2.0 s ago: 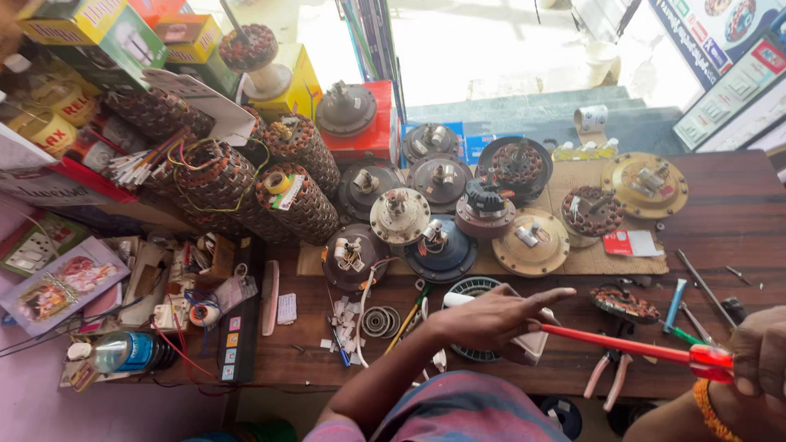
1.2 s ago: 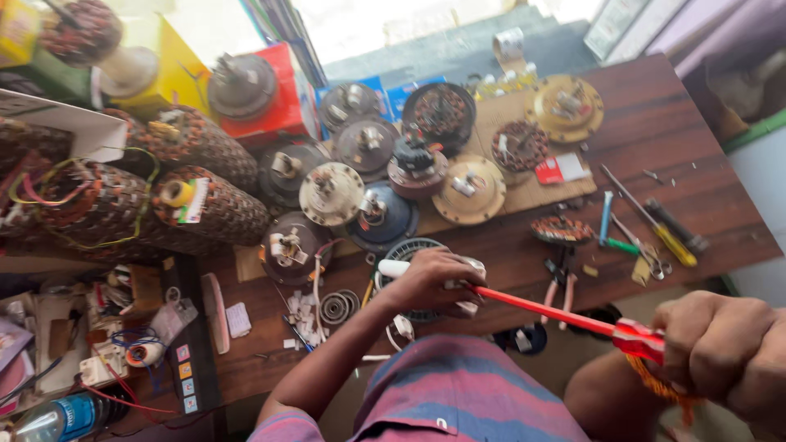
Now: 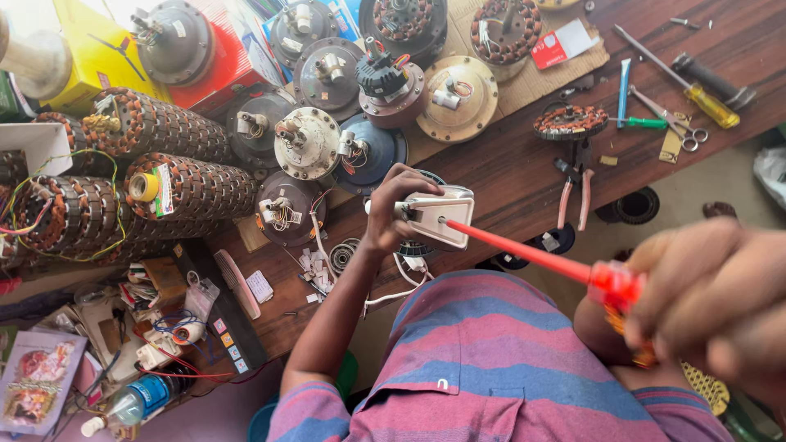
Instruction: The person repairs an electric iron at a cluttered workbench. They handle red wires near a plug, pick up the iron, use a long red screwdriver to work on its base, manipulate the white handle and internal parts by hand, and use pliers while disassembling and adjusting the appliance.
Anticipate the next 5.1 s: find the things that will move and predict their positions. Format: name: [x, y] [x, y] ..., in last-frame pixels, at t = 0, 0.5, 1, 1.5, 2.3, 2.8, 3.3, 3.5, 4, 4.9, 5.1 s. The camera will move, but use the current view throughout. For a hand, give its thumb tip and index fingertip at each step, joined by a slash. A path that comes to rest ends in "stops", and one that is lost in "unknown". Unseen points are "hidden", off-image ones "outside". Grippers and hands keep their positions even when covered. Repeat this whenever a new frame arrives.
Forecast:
long red screwdriver: [577, 270] [633, 246] [585, 241] [558, 239] [464, 167] stops
left hand: [425, 244]/[439, 185] [431, 245]/[430, 198] [431, 240]/[432, 194] [420, 242]/[426, 201] [425, 234]/[424, 196] [440, 235]/[439, 203] [426, 239]/[434, 223] [425, 241]/[432, 226] [442, 245]/[451, 210] [457, 237]/[450, 218] [459, 239]/[454, 219]
right hand: [733, 319]/[709, 317] outside/[783, 323] unknown

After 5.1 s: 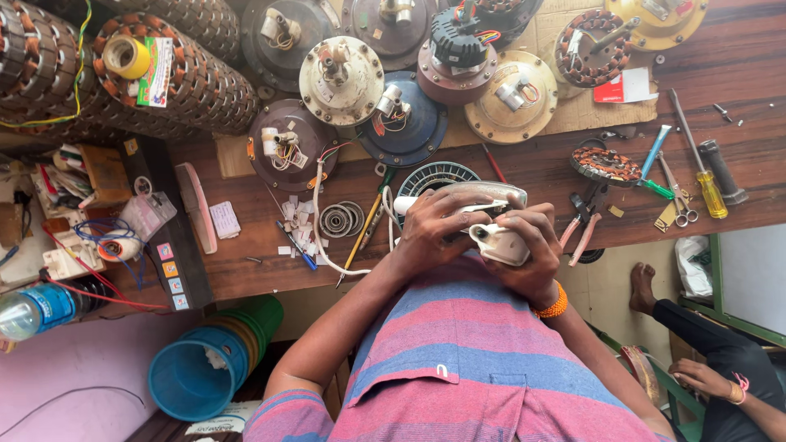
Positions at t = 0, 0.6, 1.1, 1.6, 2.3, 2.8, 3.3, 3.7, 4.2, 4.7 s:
long red screwdriver: [494, 165] [494, 165] [494, 165] [494, 165] [521, 211] [658, 281] [642, 283] [631, 284] [641, 262] [619, 307]
white electric iron: [469, 205] [473, 211] [465, 212] [455, 215] [462, 204] [478, 201] [471, 199] [471, 199] [471, 199] [461, 190]
white plastic rear cover of the iron: [500, 243] [586, 202] [556, 180] stops
left hand: [479, 240]/[486, 221] [466, 242]/[458, 199] [434, 237]/[435, 199] [404, 216]/[432, 187] [418, 176]/[452, 164] [424, 192]/[429, 160] [423, 214]/[418, 189] [379, 209]/[383, 203] [425, 211]/[410, 174] [490, 238]/[446, 161]
right hand: [478, 250]/[505, 218] [557, 200]/[586, 190] [516, 180]/[551, 168] [543, 247]/[545, 240] [520, 268]/[540, 248] [687, 318]/[687, 295] unknown

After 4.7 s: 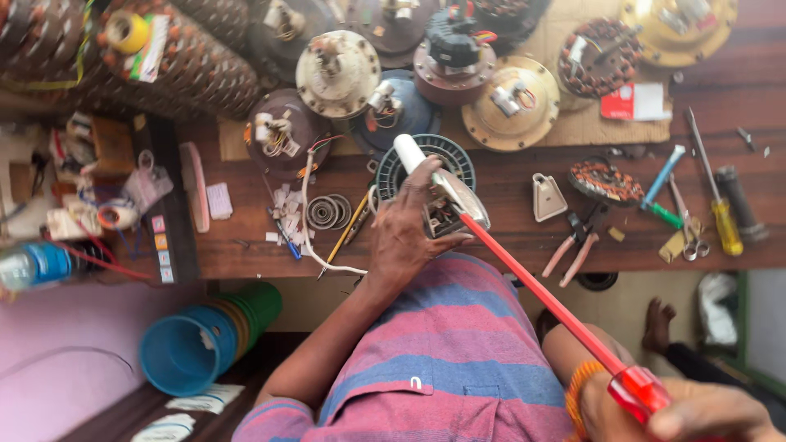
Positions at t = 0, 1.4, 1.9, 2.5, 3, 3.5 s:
long red screwdriver: [571, 322] [565, 343] [528, 345] [548, 319] [588, 285] [587, 314]
white electric iron: [442, 190] [427, 190] [413, 192] [412, 195] [430, 182] [425, 182]
left hand: [472, 244]/[433, 160] [499, 247]/[531, 220] [519, 242]/[540, 222] [525, 253]/[535, 226] [495, 235]/[524, 195] [494, 231]/[517, 207]
right hand: [723, 422]/[685, 411] [682, 373]/[709, 390] [741, 422]/[742, 382] [712, 395]/[734, 347] [656, 353]/[694, 286] [661, 364]/[668, 265]

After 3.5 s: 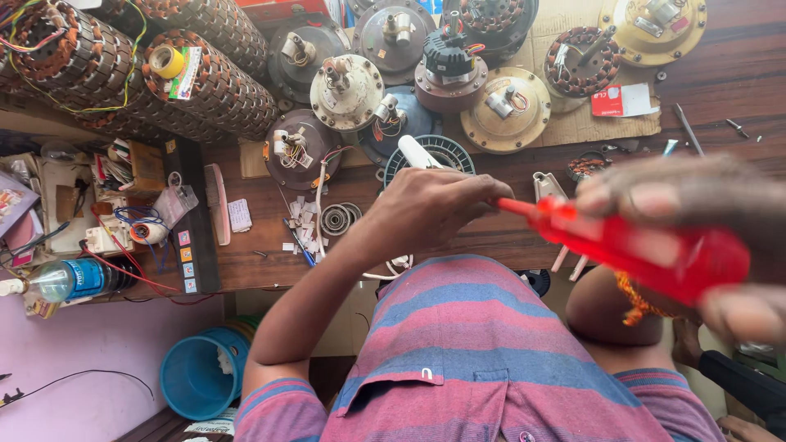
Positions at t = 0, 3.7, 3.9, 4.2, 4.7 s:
long red screwdriver: [559, 219] hidden [631, 271] [631, 259] [626, 263]
white electric iron: [427, 166] [443, 196] stops
left hand: [494, 213]/[514, 190] [476, 246]/[467, 242] [414, 243]/[415, 239] [437, 215]/[401, 169] [446, 210]/[424, 170]

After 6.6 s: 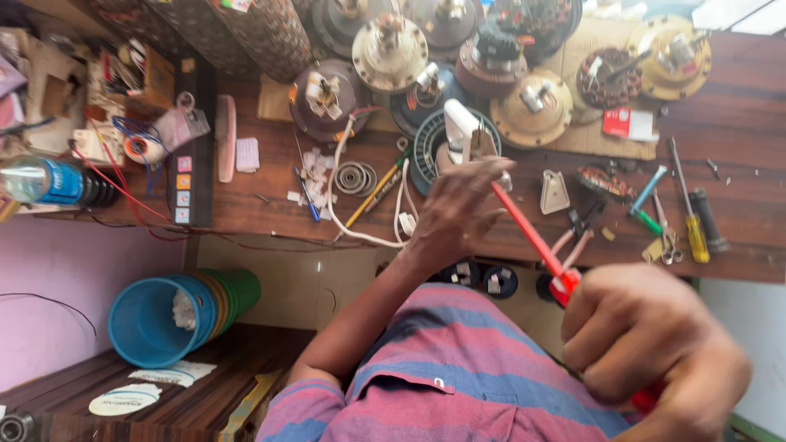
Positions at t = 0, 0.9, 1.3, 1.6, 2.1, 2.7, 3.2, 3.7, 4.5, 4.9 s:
long red screwdriver: [547, 255] [571, 239] [548, 254] [560, 262] [554, 262] [544, 269] [575, 280] [598, 264] [628, 291] [682, 325]
small metal screw: hidden hidden hidden hidden hidden hidden hidden hidden [464, 207] [509, 257]
left hand: [505, 215]/[504, 164] [514, 177]/[518, 159] [506, 190]/[530, 160] [506, 202]/[534, 173] [510, 201]/[532, 182] [525, 207]/[534, 190] [539, 215]/[538, 200] [415, 204]/[427, 200] [451, 213]/[461, 188] [497, 256]/[505, 254]
right hand: outside/[636, 417] [528, 281]/[586, 236] [508, 313]/[530, 278] [546, 348]/[573, 309] [582, 339]/[593, 307] [557, 388]/[567, 352] [568, 344]/[658, 336] [550, 226]/[568, 223] [674, 306]/[687, 307] [749, 379]/[746, 377]

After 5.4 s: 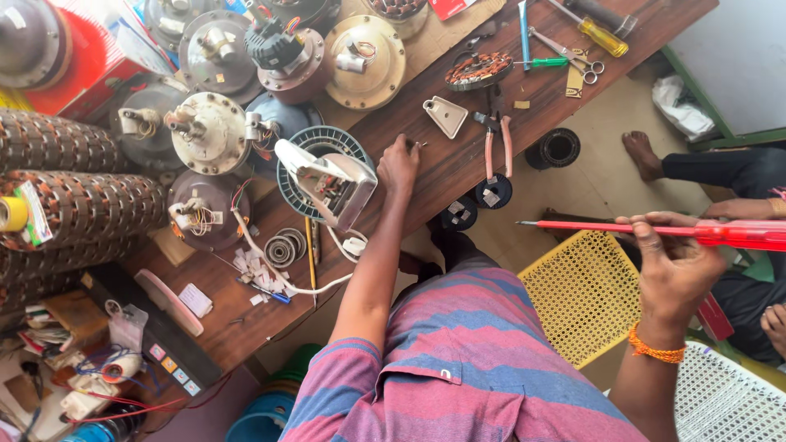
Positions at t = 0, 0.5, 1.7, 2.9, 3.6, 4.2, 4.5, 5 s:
long red screwdriver: [663, 230] [524, 168] [505, 131] hidden [361, 236] stops
left hand: [421, 138]/[407, 136] [335, 222]/[326, 218] [324, 213]/[322, 199] [386, 220]/[379, 210] [303, 227]/[290, 218] [332, 211]/[319, 198] [347, 228]/[339, 216] [363, 211]/[297, 185]
right hand: [639, 219]/[651, 219] [567, 157]/[575, 158] [540, 134]/[548, 136] [411, 179]/[404, 166] [417, 179]/[414, 176] [336, 202]/[329, 175] [343, 200]/[343, 171] [340, 206]/[329, 176]

